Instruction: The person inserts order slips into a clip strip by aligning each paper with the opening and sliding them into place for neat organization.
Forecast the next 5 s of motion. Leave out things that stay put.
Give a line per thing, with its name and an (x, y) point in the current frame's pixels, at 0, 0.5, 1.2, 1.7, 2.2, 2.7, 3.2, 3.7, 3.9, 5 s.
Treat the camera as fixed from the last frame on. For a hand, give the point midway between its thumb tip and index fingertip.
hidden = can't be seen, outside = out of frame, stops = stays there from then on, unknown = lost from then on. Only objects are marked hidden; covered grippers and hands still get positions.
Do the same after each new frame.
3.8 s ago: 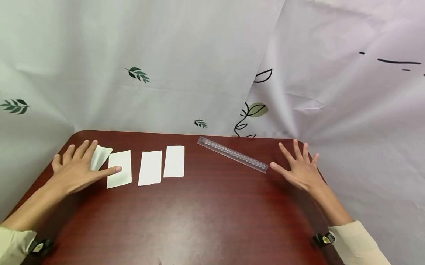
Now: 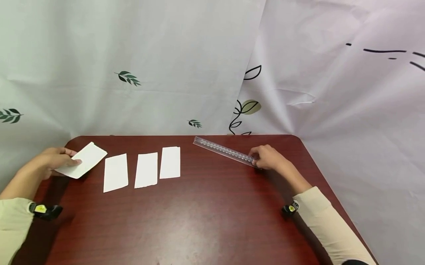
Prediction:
white paper order slip: hidden hidden (118, 157) (134, 156) (150, 155) (163, 155) (174, 156) (181, 154) (181, 151) (193, 152)

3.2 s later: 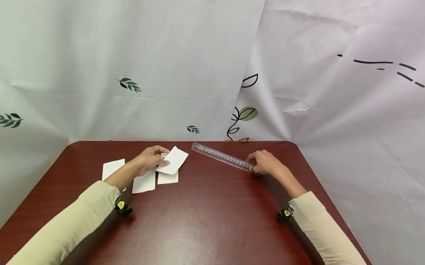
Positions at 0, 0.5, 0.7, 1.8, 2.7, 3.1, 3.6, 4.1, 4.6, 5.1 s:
white paper order slip: (173, 160) (180, 159) (180, 156) (192, 157) (196, 159) (200, 160) (201, 160) (202, 160) (205, 161) (206, 162)
left hand: (165, 159) (172, 156) (173, 154) (184, 155) (190, 157) (193, 158) (194, 158) (196, 159) (199, 160) (200, 158)

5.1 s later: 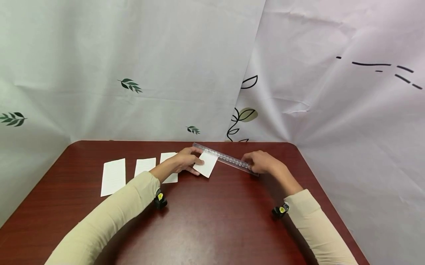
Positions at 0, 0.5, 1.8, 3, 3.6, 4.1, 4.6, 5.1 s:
white paper order slip: (206, 163) (209, 164) (218, 168) (227, 172) (232, 176) (237, 178) (239, 179) (243, 181)
left hand: (200, 159) (204, 160) (211, 163) (220, 165) (225, 168) (229, 171) (231, 173) (235, 174)

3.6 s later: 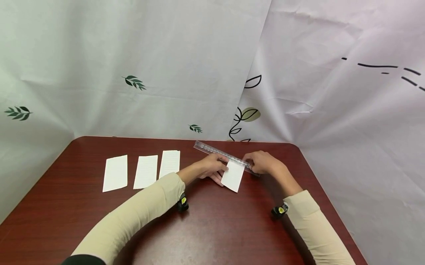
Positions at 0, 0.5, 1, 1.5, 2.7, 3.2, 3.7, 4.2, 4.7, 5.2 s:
white paper order slip: (233, 175) (238, 177) (240, 179) (244, 181) stops
left hand: (227, 167) (230, 170) (233, 172) (236, 174) (239, 175) (226, 171) (196, 165) (163, 163) (126, 165) (102, 169)

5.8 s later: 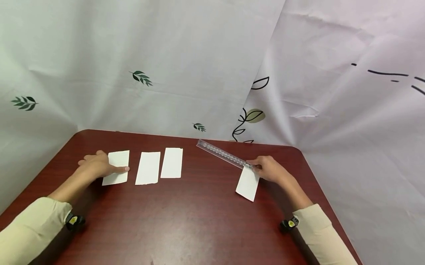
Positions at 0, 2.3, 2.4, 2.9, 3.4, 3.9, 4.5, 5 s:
white paper order slip: (116, 168) hidden hidden (113, 160) (125, 159) (138, 160) (153, 162) (165, 161)

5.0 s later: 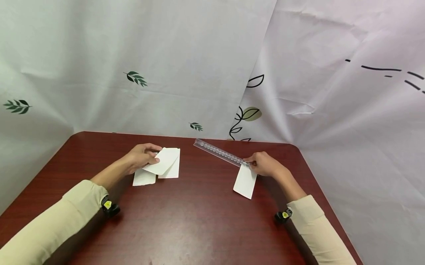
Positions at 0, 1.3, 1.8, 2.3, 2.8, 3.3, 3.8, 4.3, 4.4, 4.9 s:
white paper order slip: (161, 161) (180, 157) (185, 155) (188, 154) (191, 153) (194, 154) (195, 155) stops
left hand: (156, 156) (173, 151) (177, 150) (181, 150) (184, 150) (187, 149) (189, 150) (190, 150) (190, 150) (193, 148)

